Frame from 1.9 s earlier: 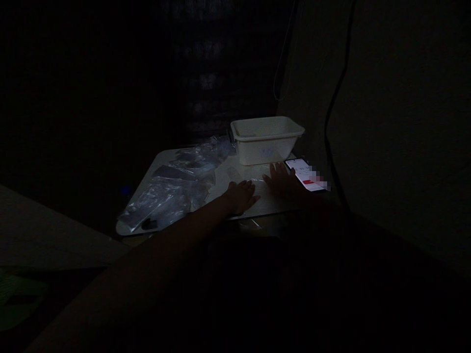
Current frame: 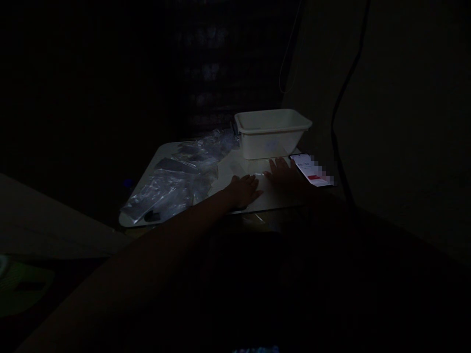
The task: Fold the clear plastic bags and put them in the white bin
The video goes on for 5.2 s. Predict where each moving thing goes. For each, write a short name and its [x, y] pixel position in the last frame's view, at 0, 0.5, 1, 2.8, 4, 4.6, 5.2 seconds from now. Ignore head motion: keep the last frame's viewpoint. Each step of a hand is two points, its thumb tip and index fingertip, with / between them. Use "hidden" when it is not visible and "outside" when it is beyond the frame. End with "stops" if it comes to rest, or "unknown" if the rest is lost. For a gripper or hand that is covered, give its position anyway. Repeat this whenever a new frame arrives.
left hand: [264, 194]/[259, 182] [262, 194]/[261, 179] [241, 234]/[259, 194] [241, 169]/[241, 175] [233, 183]/[233, 181] [237, 190]/[237, 179] [233, 180]/[232, 179]
right hand: [267, 174]/[269, 162] [267, 169]/[268, 160] [268, 167]/[268, 159] [274, 163]/[272, 168] [272, 180]/[277, 184] [269, 174]/[273, 183] unknown

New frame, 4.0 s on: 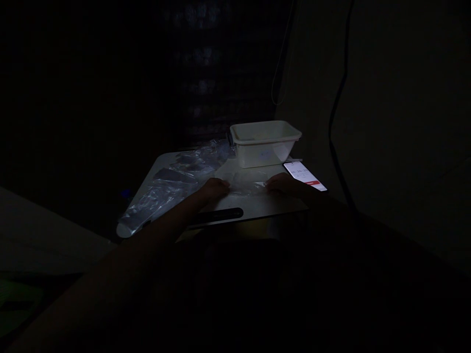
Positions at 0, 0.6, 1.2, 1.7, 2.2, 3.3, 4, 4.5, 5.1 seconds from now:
left hand: [230, 191]/[230, 189] [233, 198]/[233, 187] [230, 188]/[229, 188] [248, 200]/[243, 187] [243, 191]/[238, 180] unknown

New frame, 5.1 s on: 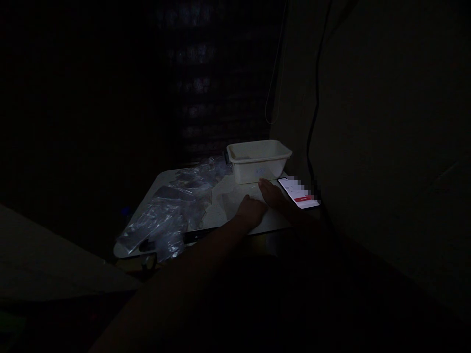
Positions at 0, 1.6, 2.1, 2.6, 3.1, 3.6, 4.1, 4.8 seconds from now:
left hand: [265, 211]/[262, 214] [228, 195]/[228, 195] [224, 196]/[226, 192] [221, 201]/[226, 197] [231, 205]/[232, 195] [236, 211]/[235, 199] unknown
right hand: [259, 187]/[254, 184] [254, 194]/[250, 196] [255, 194]/[250, 189] [258, 196]/[252, 192] [258, 189]/[254, 183] [231, 207]/[231, 198] [232, 209]/[232, 200] [239, 207]/[239, 197]

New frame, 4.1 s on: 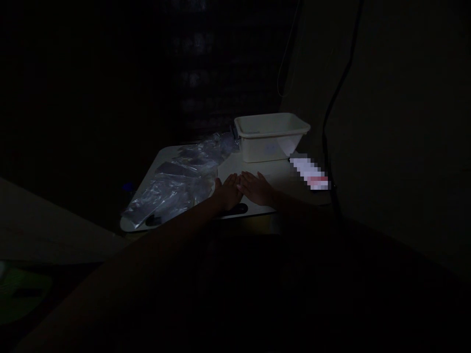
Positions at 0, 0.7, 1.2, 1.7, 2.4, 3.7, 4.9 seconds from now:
clear plastic bag: [248, 184] [247, 184] [248, 184] [251, 183] [252, 182] [242, 165] [246, 181]
right hand: [239, 188]/[238, 178] [245, 186]/[246, 175] [252, 184]/[252, 175] [263, 183]/[260, 175] [265, 171]/[262, 174] [246, 169]/[246, 168] [260, 170]/[252, 165]

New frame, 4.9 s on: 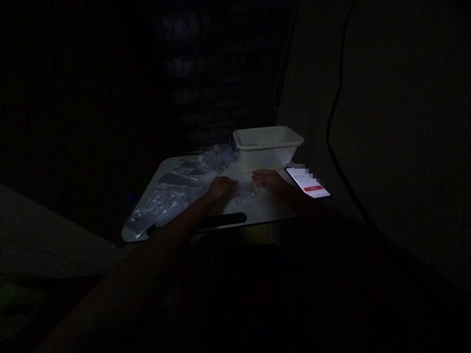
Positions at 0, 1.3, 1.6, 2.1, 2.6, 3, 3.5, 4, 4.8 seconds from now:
clear plastic bag: [246, 190] [242, 197] [242, 196] [241, 196] [242, 196] [247, 193] [244, 193] [241, 189] [239, 179]
left hand: [232, 184]/[238, 185] [248, 203]/[245, 189] [248, 203]/[245, 189] [248, 203]/[245, 189] [249, 203]/[245, 189] [250, 202]/[245, 192] [238, 187]/[236, 190] [233, 185]/[233, 186] [237, 181]/[236, 182]
right hand: [258, 180]/[251, 175] [238, 196]/[238, 186] [238, 196]/[239, 186] [238, 196]/[238, 186] [238, 194]/[237, 187] [248, 183]/[248, 184] [246, 184]/[246, 184] [244, 177]/[241, 179] [244, 177]/[246, 177]

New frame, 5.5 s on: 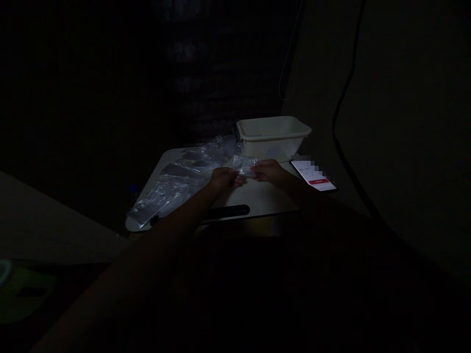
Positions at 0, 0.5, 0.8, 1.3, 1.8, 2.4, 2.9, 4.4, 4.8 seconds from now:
clear plastic bag: [244, 167] [259, 140] [271, 109] [261, 138] [257, 145] [253, 141] [253, 143] [254, 135] [254, 135]
left hand: [239, 173]/[238, 176] [228, 144]/[228, 147] [241, 133]/[234, 133] [247, 148]/[242, 138] [247, 150]/[243, 139] [247, 150]/[243, 140] [248, 149]/[242, 140] [225, 141]/[229, 143] [205, 165]/[205, 167]
right hand: [250, 169]/[253, 170] [268, 139]/[271, 144] [278, 111]/[281, 117] [269, 135]/[274, 138] [263, 148]/[264, 142] [252, 151]/[249, 155] [249, 152]/[248, 159] [282, 123]/[274, 124] [248, 161]/[244, 162]

